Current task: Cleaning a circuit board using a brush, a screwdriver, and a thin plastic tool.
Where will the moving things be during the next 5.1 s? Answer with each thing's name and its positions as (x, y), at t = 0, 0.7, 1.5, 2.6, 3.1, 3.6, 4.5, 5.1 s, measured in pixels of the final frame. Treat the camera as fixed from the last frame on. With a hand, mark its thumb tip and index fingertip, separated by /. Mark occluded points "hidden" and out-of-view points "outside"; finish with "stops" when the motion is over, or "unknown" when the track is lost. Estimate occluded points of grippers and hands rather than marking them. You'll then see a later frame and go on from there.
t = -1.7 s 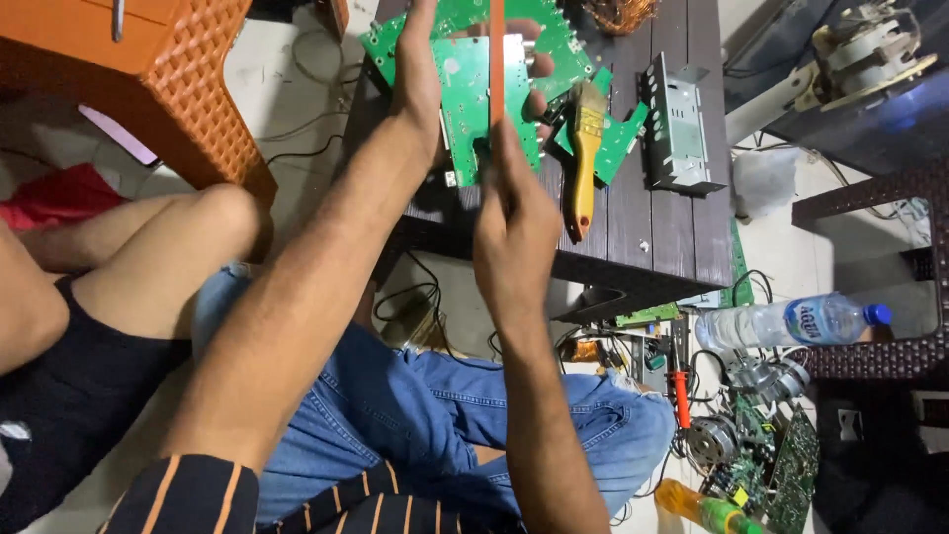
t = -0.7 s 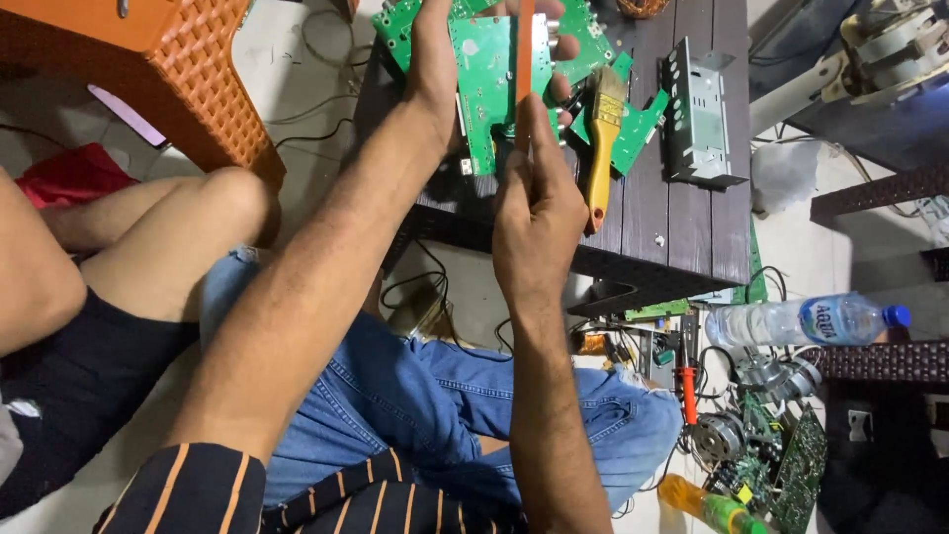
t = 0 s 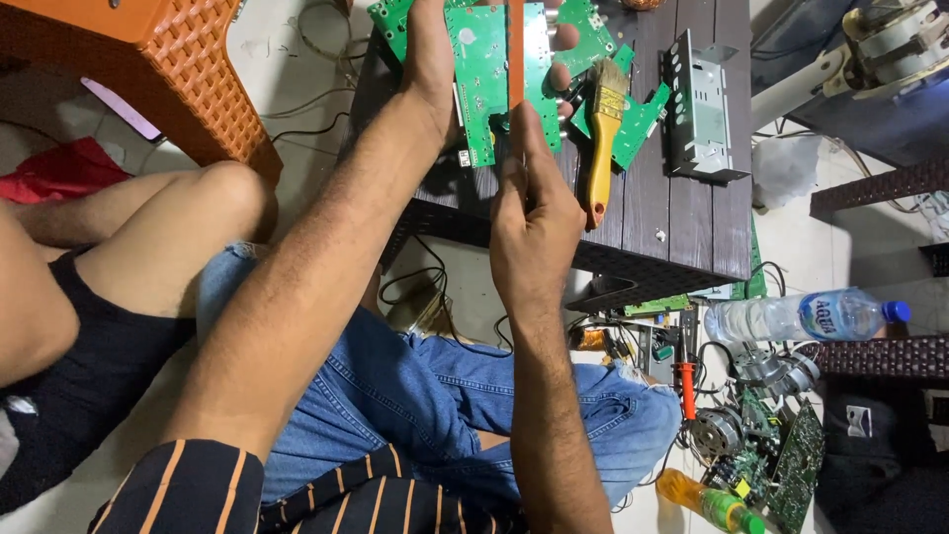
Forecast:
thin orange tool with dark handle: (516, 85) (526, 61) (508, 86) (510, 112) (515, 89) (510, 108) (504, 112) (519, 81)
left hand: outside outside/(550, 15) outside/(546, 19) outside/(550, 10) outside/(557, 22) outside/(555, 11) outside/(548, 13) outside/(563, 28)
right hand: (512, 176)/(527, 112) (522, 137)/(533, 72) (502, 173)/(516, 106) (503, 201)/(521, 140) (506, 176)/(523, 108) (501, 199)/(520, 137) (498, 195)/(514, 134) (512, 167)/(529, 95)

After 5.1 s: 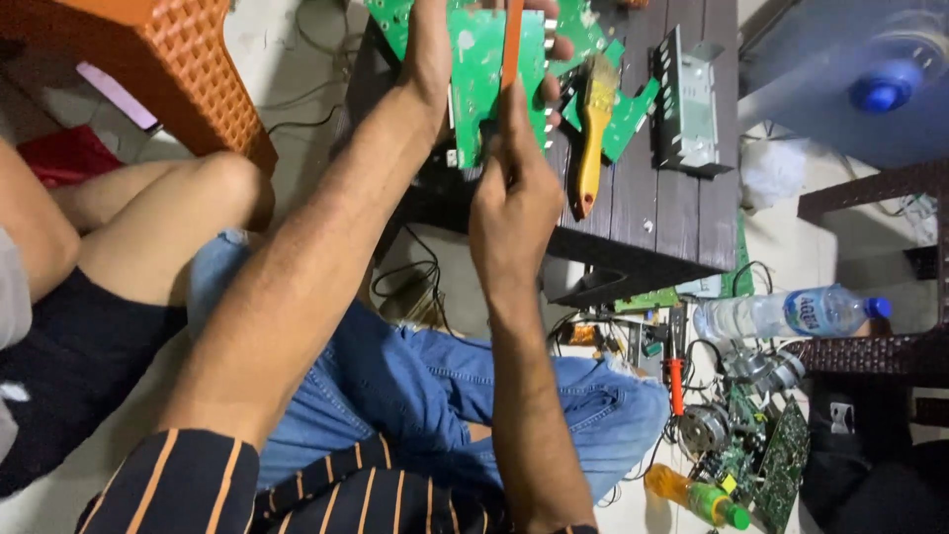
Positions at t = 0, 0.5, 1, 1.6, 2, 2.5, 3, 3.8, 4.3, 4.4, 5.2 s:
thin orange tool with dark handle: (510, 68) (501, 92) (521, 60) (505, 83) (505, 86) (520, 63) (504, 78) (503, 67) (495, 93) (502, 72) (497, 89)
left hand: outside/(553, 15) outside/(546, 3) outside/(541, 7) outside/(545, 1) outside/(548, 3) outside/(549, 12) outside/(543, 5) outside/(536, 16) outside/(523, 5) outside/(537, 12) outside
right hand: (503, 156)/(519, 83) (490, 180)/(507, 116) (509, 145)/(531, 79) (502, 180)/(520, 108) (500, 185)/(515, 113) (508, 142)/(531, 81) (499, 172)/(516, 99) (501, 157)/(512, 86) (495, 183)/(504, 114) (500, 161)/(513, 89) (492, 189)/(507, 118)

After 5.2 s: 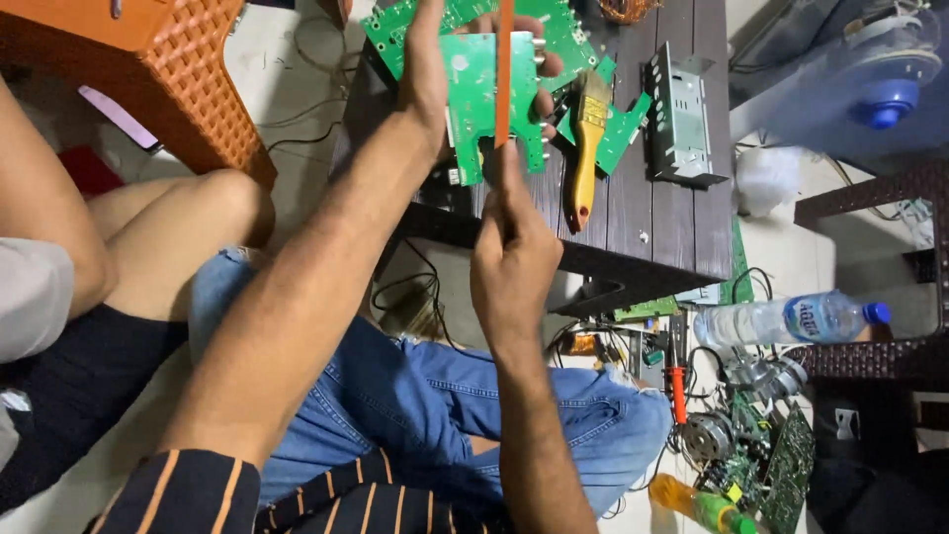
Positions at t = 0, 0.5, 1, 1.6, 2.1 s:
thin orange tool with dark handle: (503, 117) (510, 103) (504, 128) (478, 115) (517, 120)
right hand: (497, 212)/(512, 145) (502, 180)/(519, 118) (496, 216)/(515, 153) (474, 204)/(491, 141) (508, 209)/(527, 146)

